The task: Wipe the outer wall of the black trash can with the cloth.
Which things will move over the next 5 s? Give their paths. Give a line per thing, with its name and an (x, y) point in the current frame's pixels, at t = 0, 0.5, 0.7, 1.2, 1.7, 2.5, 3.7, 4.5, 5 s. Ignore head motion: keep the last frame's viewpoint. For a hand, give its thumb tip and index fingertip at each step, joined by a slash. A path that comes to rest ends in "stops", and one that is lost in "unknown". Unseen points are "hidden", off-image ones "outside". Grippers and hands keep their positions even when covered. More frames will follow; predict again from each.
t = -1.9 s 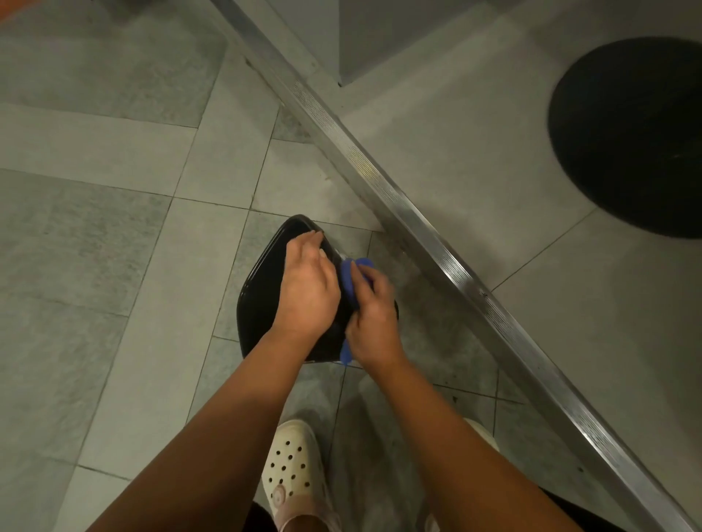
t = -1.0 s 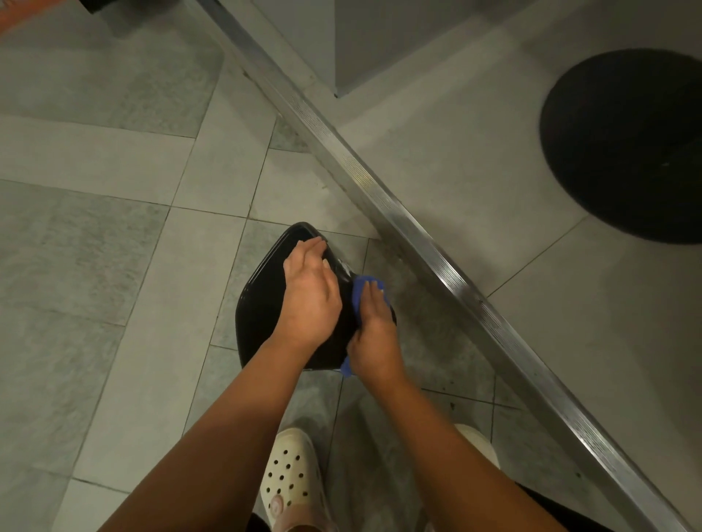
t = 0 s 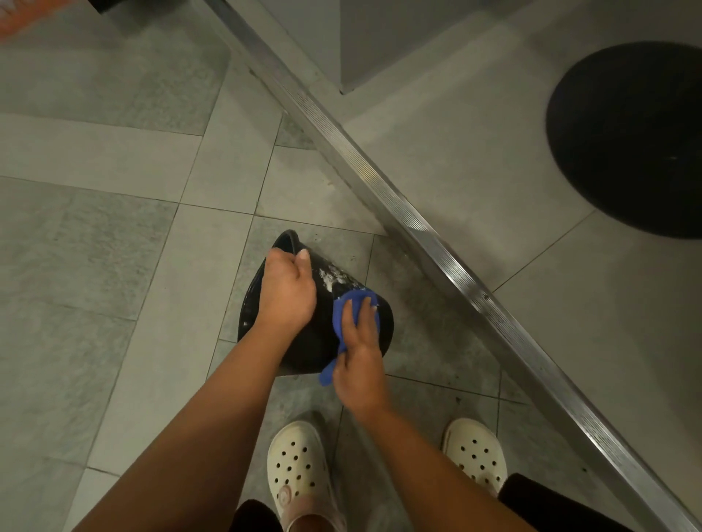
black trash can: (315, 310) (307, 302) (309, 300) (310, 304) (308, 302) stops
blue cloth: (353, 319) (373, 322) (374, 325) (373, 327) (378, 317) (384, 312) (388, 315) (378, 319) (371, 323)
left hand: (303, 250)/(303, 264) (283, 272)/(270, 243) (288, 267)/(277, 241) (291, 269)/(278, 242) (287, 271)/(277, 241) (284, 266)/(276, 232) (295, 269)/(287, 236) stops
right hand: (343, 345)/(350, 294) (368, 338)/(372, 298) (372, 336)/(376, 301) (369, 325)/(374, 318) (380, 324)/(384, 299) (382, 322)/(387, 289) (388, 329)/(387, 292) (379, 317)/(376, 282) (365, 310)/(366, 307)

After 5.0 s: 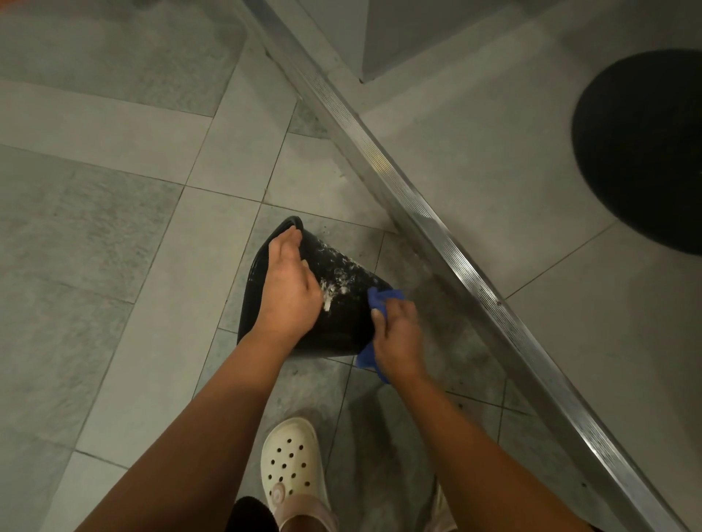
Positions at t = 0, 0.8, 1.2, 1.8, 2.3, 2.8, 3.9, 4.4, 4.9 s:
blue cloth: (380, 322) (375, 312) (376, 313) (373, 301) (368, 296) (366, 300) (358, 303) (349, 309) (344, 303)
right hand: (374, 309)/(376, 306) (371, 315)/(367, 295) (375, 308)/(376, 292) (362, 307)/(356, 278) (357, 301)/(350, 272) (361, 290)/(357, 266) (351, 316)/(349, 285) (345, 324)/(337, 298) (337, 319)/(332, 286)

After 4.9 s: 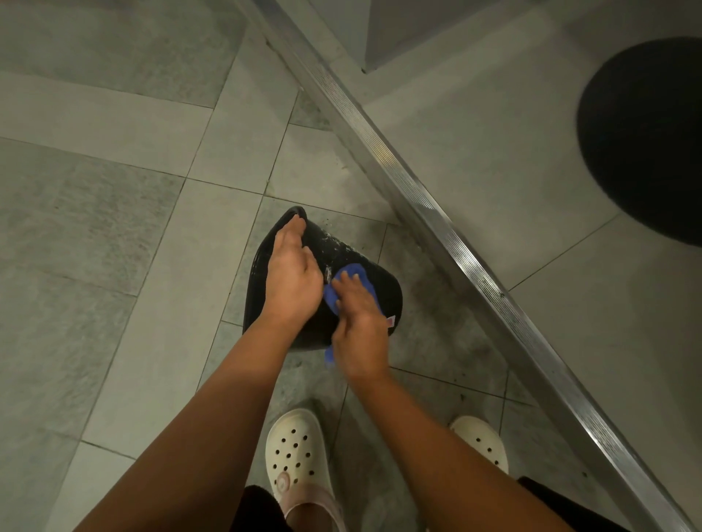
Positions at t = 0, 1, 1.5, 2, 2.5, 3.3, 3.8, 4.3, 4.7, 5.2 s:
black trash can: (319, 286) (317, 285) (321, 284) (320, 286) (319, 286) (325, 308) (343, 281) (336, 281) (327, 284) (337, 297)
blue cloth: (349, 295) (360, 285) (365, 285) (362, 289) (354, 287) (370, 314) (386, 280) (367, 296) (370, 287) (366, 308)
left hand: (303, 247)/(301, 216) (301, 252)/(304, 220) (309, 249)/(310, 215) (303, 252)/(305, 218) (308, 254)/(310, 219) (312, 260)/(311, 237) (326, 258)/(322, 225) (311, 236)/(321, 243) (305, 241)/(285, 212) (309, 249)/(301, 223)
right hand: (342, 310)/(336, 278) (354, 278)/(346, 252) (361, 283)/(357, 253) (356, 302)/(352, 269) (345, 290)/(341, 261) (358, 287)/(355, 271) (366, 292)/(373, 272) (342, 318)/(335, 276) (356, 309)/(354, 272) (335, 319)/(333, 279)

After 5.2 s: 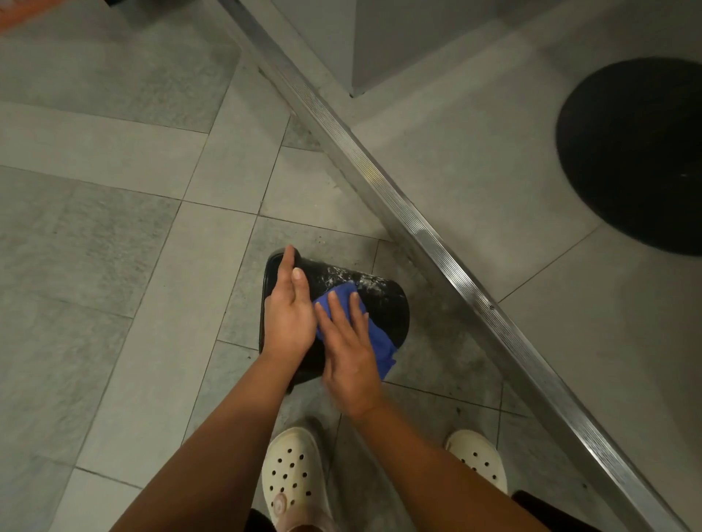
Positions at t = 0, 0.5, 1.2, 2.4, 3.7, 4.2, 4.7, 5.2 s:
blue cloth: (356, 325) (356, 307) (366, 312) (367, 314) (387, 317) (386, 322) (380, 323) (380, 326)
left hand: (298, 269)/(291, 244) (311, 267)/(301, 240) (309, 267)/(303, 244) (307, 279)/(297, 255) (303, 262)/(310, 278) (306, 269)/(313, 285) stops
right hand: (326, 336)/(323, 297) (335, 308)/(331, 273) (355, 312)/(358, 277) (358, 315)/(365, 279) (377, 316)/(381, 294) (373, 316)/(378, 288) (371, 320)/(367, 284) (375, 320)/(371, 284)

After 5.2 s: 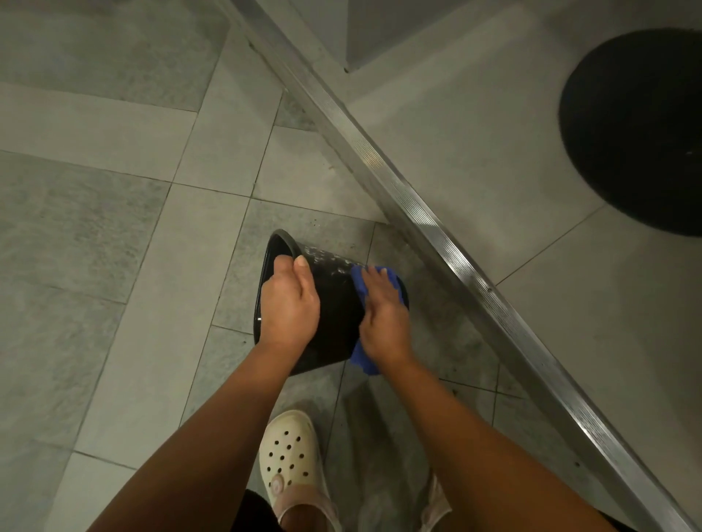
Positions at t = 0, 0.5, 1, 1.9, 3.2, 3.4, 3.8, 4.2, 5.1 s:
black trash can: (325, 303) (324, 300) (320, 299) (326, 304) (322, 293) (326, 296) (331, 294) (326, 285) (319, 282)
blue cloth: (375, 309) (371, 309) (381, 313) (368, 300) (358, 308) (357, 307) (370, 305) (379, 300) (385, 312)
left hand: (299, 255)/(303, 270) (298, 253)/(302, 267) (302, 252)/(306, 267) (294, 243)/(319, 274) (306, 237)/(324, 247) (304, 243)/(324, 248) (297, 248)/(311, 251) (295, 244)/(302, 237) (292, 244)/(295, 233)
right hand: (371, 304)/(367, 267) (369, 294)/(357, 269) (383, 294)/(373, 273) (345, 312)/(336, 279) (348, 310)/(350, 281) (340, 322)/(341, 295) (356, 321)/(363, 287) (367, 300)/(376, 273) (383, 304)/(390, 274)

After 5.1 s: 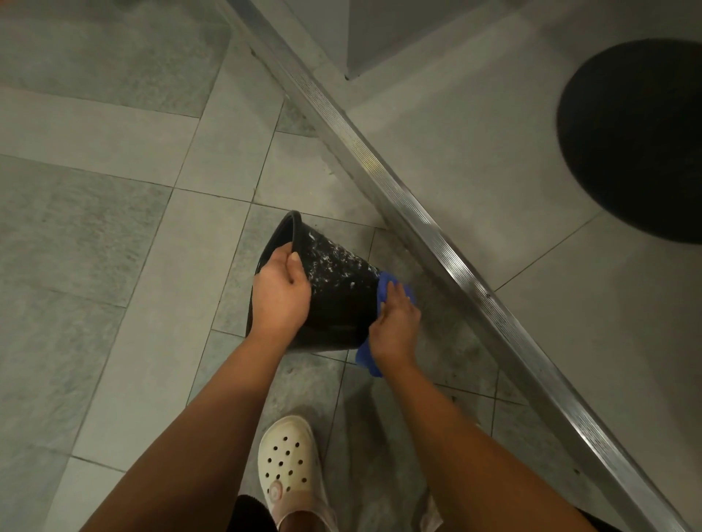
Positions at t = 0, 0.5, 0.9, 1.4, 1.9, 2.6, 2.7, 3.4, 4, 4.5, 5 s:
black trash can: (319, 289) (320, 289) (320, 287) (320, 287) (318, 288) (331, 302) (331, 303) (325, 284) (325, 291) stops
blue cloth: (385, 318) (377, 322) (386, 320) (389, 324) (384, 312) (392, 332) (393, 332) (396, 318) (370, 305) (361, 301) (364, 297)
left hand: (292, 251)/(295, 239) (296, 250)/(299, 238) (296, 250)/(297, 236) (303, 252)/(304, 237) (301, 255)/(303, 238) (307, 260)/(307, 249) (312, 266)/(323, 264) (298, 251)/(311, 250) (299, 252)/(308, 250) stops
right hand: (383, 310)/(389, 281) (377, 317)/(390, 280) (388, 308)/(390, 277) (392, 314)/(392, 288) (379, 313)/(374, 279) (399, 300)/(394, 287) (400, 302)/(397, 288) (403, 292)/(409, 276) (365, 318)/(359, 289) (355, 309)/(347, 268) (358, 298)/(352, 259)

